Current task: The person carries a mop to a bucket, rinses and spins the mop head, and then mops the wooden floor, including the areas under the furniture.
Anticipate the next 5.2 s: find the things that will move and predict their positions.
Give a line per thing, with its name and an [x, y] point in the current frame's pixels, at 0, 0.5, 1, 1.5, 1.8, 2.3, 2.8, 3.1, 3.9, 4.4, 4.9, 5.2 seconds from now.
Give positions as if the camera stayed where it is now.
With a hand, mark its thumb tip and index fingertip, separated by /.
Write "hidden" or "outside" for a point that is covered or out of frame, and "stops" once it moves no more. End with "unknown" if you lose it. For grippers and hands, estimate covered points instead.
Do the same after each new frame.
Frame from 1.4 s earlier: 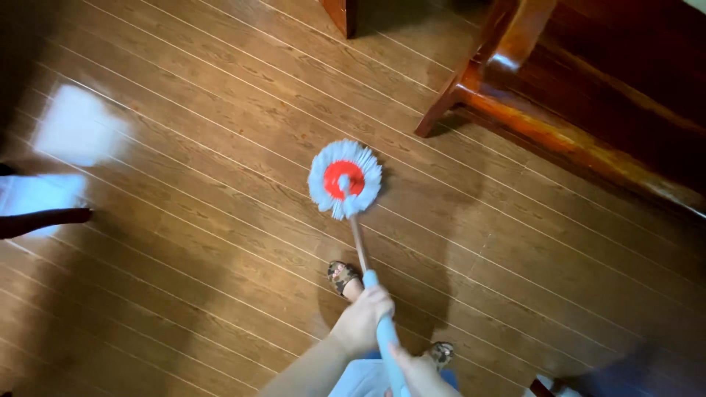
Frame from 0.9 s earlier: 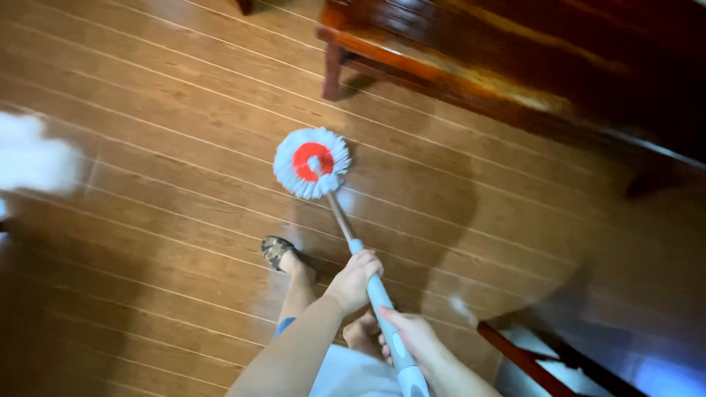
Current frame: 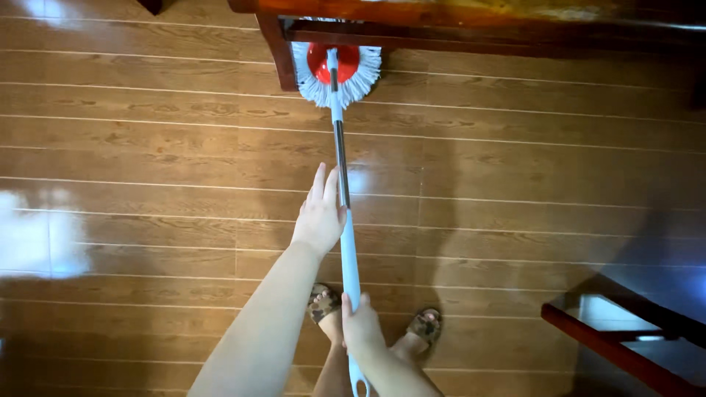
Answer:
spin mop with light blue handle and red-and-white head: [343, 182] [357, 69] [369, 172] [413, 94] [404, 201] [482, 76] [500, 158] [551, 84] [643, 136] [562, 77] [408, 101] [458, 124]
left hand: [344, 212]/[334, 167] [335, 195]/[323, 155] [349, 191]/[340, 151] [366, 186]/[359, 153] [379, 190]/[376, 156] [409, 168]/[412, 136] [446, 153]/[455, 123] [453, 166]/[464, 141] [467, 171]/[482, 150] [434, 185]/[446, 164] [428, 170]/[438, 144] [445, 166]/[457, 142]
right hand: [345, 294]/[354, 306] [370, 138]/[373, 151] [368, 267]/[366, 279] [418, 173]/[413, 187] [389, 298]/[392, 313] [473, 141]/[466, 161] [488, 249]/[481, 253] [528, 142]/[516, 158] [595, 177]/[579, 191] [519, 126]/[512, 138] [422, 166]/[421, 178] [486, 193]/[491, 205]

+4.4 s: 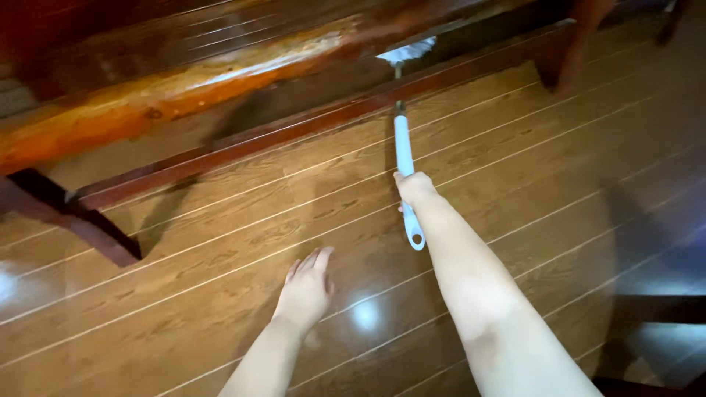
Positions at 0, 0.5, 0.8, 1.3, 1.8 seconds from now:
spin mop with light blue handle and red-and-white head: [400, 111] [256, 202] [333, 201] [512, 156] [434, 203]
left hand: [328, 283]/[328, 249] [306, 267]/[301, 231] [320, 252]/[317, 218] [317, 270]/[313, 238] [235, 350]/[238, 297]
right hand: [395, 173]/[401, 188] [310, 266]/[324, 281] [406, 259]/[428, 270] [508, 228]/[517, 255] [400, 309]/[406, 336]

